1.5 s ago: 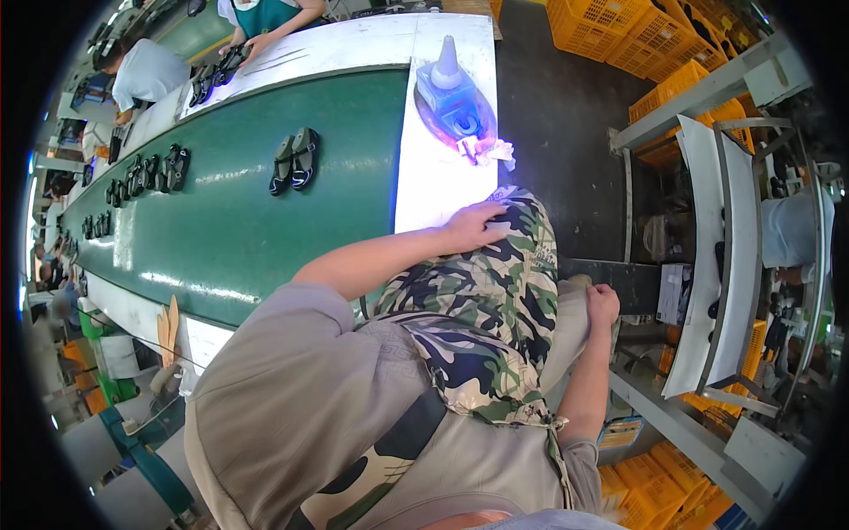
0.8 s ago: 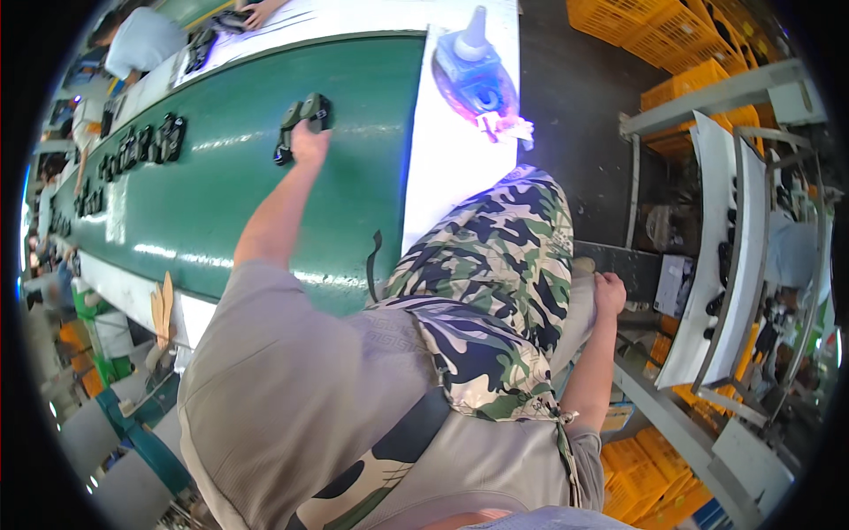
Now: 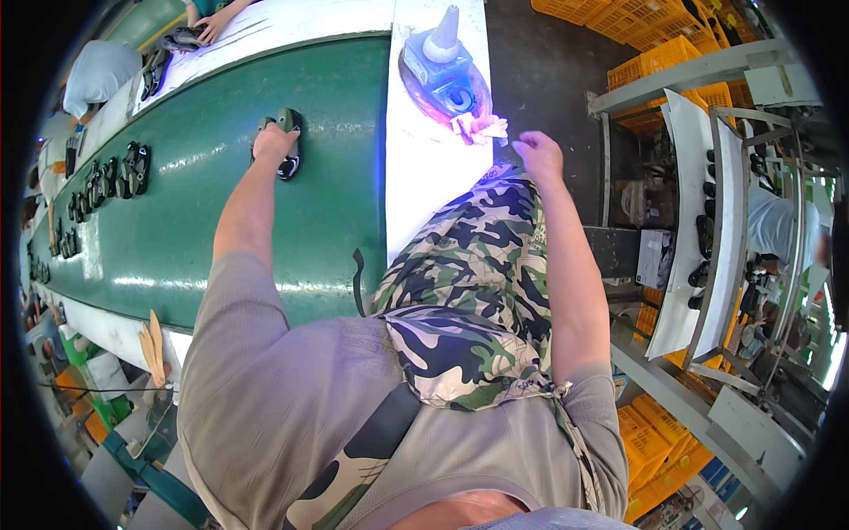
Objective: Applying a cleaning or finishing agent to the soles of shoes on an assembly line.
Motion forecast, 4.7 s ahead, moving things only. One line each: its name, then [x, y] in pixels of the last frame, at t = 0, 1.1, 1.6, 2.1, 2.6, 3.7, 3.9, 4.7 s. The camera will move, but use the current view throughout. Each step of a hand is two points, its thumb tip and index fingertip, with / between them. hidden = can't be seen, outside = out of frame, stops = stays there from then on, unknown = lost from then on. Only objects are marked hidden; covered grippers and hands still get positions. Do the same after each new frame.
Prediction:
glossy black shoe: [288, 143] [321, 196] [324, 201] [325, 204] [348, 167] [523, 215] [540, 231] [512, 189]
yellow-handled applicator brush with white wrapping: hidden [474, 98] [462, 101] [465, 97] [481, 103] [522, 98] [525, 104] [533, 134]
left hand: [297, 133]/[274, 134] [331, 220]/[307, 182] [338, 222]/[313, 190] [337, 222]/[312, 193] [346, 169]/[354, 164] [440, 145]/[455, 124] [447, 149]/[468, 125] [422, 146]/[459, 109]
right hand: [515, 145]/[522, 139] [482, 98]/[483, 98] [467, 99]/[466, 97] [470, 100]/[470, 97] [487, 103]/[492, 102] [520, 101]/[533, 94] [521, 108]/[533, 100] [530, 142]/[543, 135]

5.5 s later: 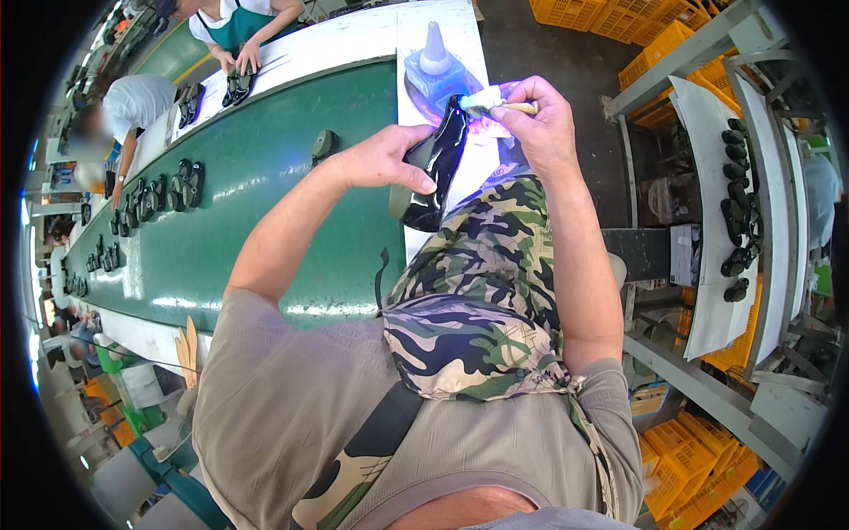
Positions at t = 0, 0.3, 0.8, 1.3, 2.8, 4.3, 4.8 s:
glossy black shoe: [435, 166] [434, 162] [438, 152] [449, 162] [536, 129] hidden hidden
glossy black shoe: [324, 148] [324, 148] [324, 148] [324, 148] [324, 148] hidden [350, 157]
yellow-handled applicator brush with white wrapping: [496, 103] [492, 109] [485, 135] [498, 150] [588, 189] [590, 214] [597, 225]
left hand: [433, 190]/[448, 152] [436, 171]/[452, 144] [440, 139]/[453, 135] [450, 136]/[466, 147] [537, 100]/[555, 119] [609, 157]/[610, 141] [344, 169]/[332, 172]
right hand: [495, 109]/[508, 104] [491, 114]/[504, 110] [485, 141]/[497, 134] [498, 156]/[510, 148] [585, 195]/[594, 199] [591, 216]/[595, 217] [601, 226]/[600, 227]

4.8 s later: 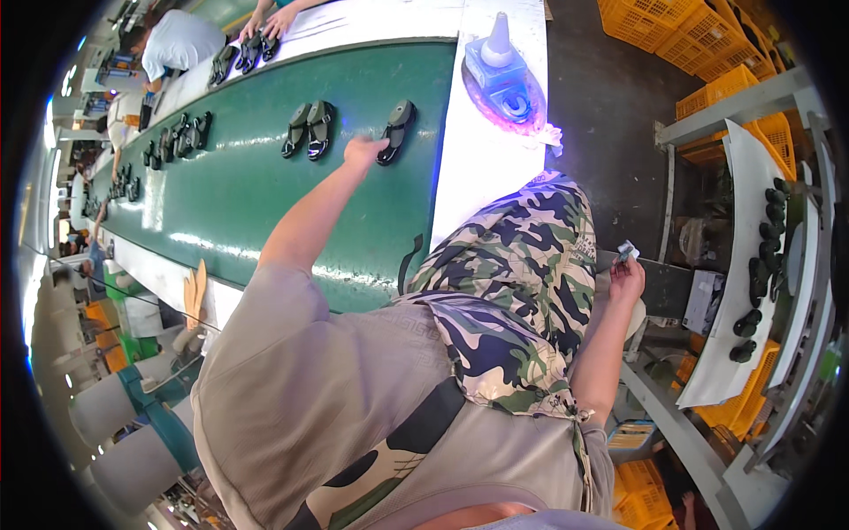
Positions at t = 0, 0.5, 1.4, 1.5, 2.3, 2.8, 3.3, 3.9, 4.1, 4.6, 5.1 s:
glossy black shoe: [395, 132] [395, 148] [436, 140] [469, 129] [547, 182] [546, 172] [546, 180] [532, 187] [533, 182] [530, 177] [543, 182]
yellow-handled applicator brush with white wrapping: [627, 253] [638, 258] [636, 235] [633, 220] [601, 142] [600, 168] [607, 162] [592, 158] [583, 167] [574, 190] [589, 211]
left hand: [386, 143]/[374, 144] [398, 161]/[405, 143] [438, 142]/[444, 131] [472, 153]/[472, 125] [535, 163]/[556, 144] [530, 153]/[552, 135] [508, 204]/[536, 166] [529, 193]/[547, 171] [536, 178]/[549, 167] [532, 151]/[542, 163] [539, 151]/[556, 165]
right hand: [632, 255]/[630, 256] [641, 259]/[644, 262] [639, 236]/[643, 239] [636, 219]/[642, 222] [596, 145]/[608, 148] [593, 170]/[605, 168] [603, 167]/[619, 170] [589, 165]/[604, 167] [579, 172]/[595, 174] [571, 200]/[589, 199] [589, 219]/[609, 225]

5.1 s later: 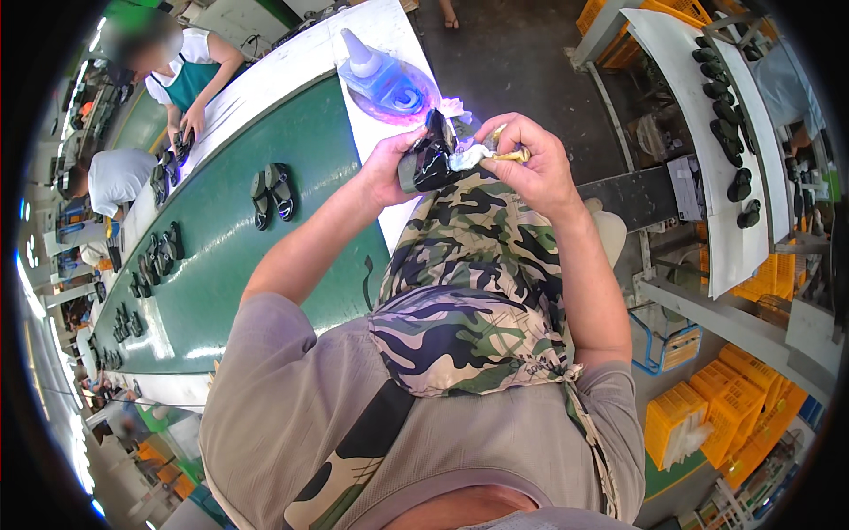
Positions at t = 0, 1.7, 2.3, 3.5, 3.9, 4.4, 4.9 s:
glossy black shoe: [428, 154] [435, 159] [376, 158] [633, 8] hidden hidden hidden
yellow-handled applicator brush with white wrapping: [483, 156] [680, 275] [626, 298] [648, 196] [594, 186] [586, 186] [595, 183]
left hand: [423, 128]/[448, 132] [397, 209]/[474, 114] [336, 202]/[418, 99] [647, 58]/outside unknown
right hand: [488, 164]/[509, 158] [675, 285]/[681, 263] [662, 309]/[655, 282] [656, 215]/[657, 203] [601, 193]/[605, 194] [596, 191]/[600, 189] [605, 190]/[605, 185]

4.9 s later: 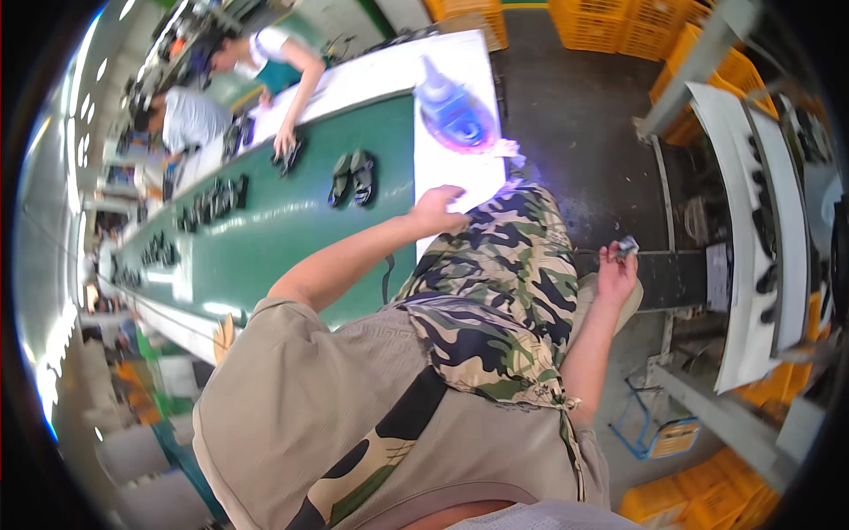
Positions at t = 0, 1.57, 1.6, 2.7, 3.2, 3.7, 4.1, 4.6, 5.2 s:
glossy black shoe: [362, 178] [372, 235] [373, 229] [461, 170] [464, 155] [431, 161] [419, 166] [412, 152] [417, 140]
yellow-handled applicator brush with white wrapping: [624, 248] [586, 195] [584, 193] [524, 149] [508, 132] [487, 104] [468, 110] [455, 134] [462, 152]
left hand: [467, 219]/[463, 194] [378, 249]/[373, 235] [380, 240]/[377, 232] [482, 169]/[482, 138] [465, 166]/[473, 138] [433, 199]/[445, 164] [423, 199]/[442, 171] [418, 169]/[443, 153] [423, 146]/[438, 139]
right hand: [631, 257]/[632, 252] [598, 197]/[597, 199] [595, 195]/[595, 198] [521, 149]/[534, 146] [504, 134]/[519, 130] [483, 108]/[499, 104] [469, 114]/[484, 108] [456, 139]/[470, 132] [464, 161]/[478, 152]

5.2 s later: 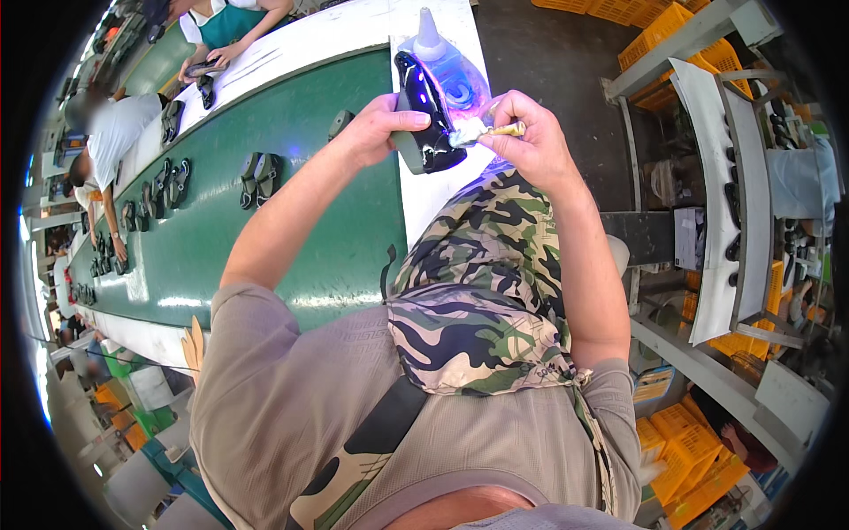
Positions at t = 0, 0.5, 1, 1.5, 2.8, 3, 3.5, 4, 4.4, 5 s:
glossy black shoe: [424, 115] [436, 102] [553, 67] [745, 131] hidden hidden hidden hidden hidden hidden
yellow-handled applicator brush with white wrapping: [482, 131] [517, 117] [611, 144] [613, 202] [606, 191] [605, 200] [610, 165] [607, 158] [604, 149] [610, 149]
left hand: [427, 120]/[436, 109] [427, 103]/[440, 83] [567, 99]/[559, 56] [746, 150]/[739, 124] [401, 30]/[398, 6] unknown
right hand: [483, 142]/[501, 133] [514, 119]/[527, 116] [611, 151]/[616, 151] [616, 202]/[616, 207] [613, 196]/[610, 194] [613, 198]/[609, 196] [620, 168]/[619, 169] [615, 162]/[616, 166] [613, 152]/[615, 156] [618, 154]/[618, 156]

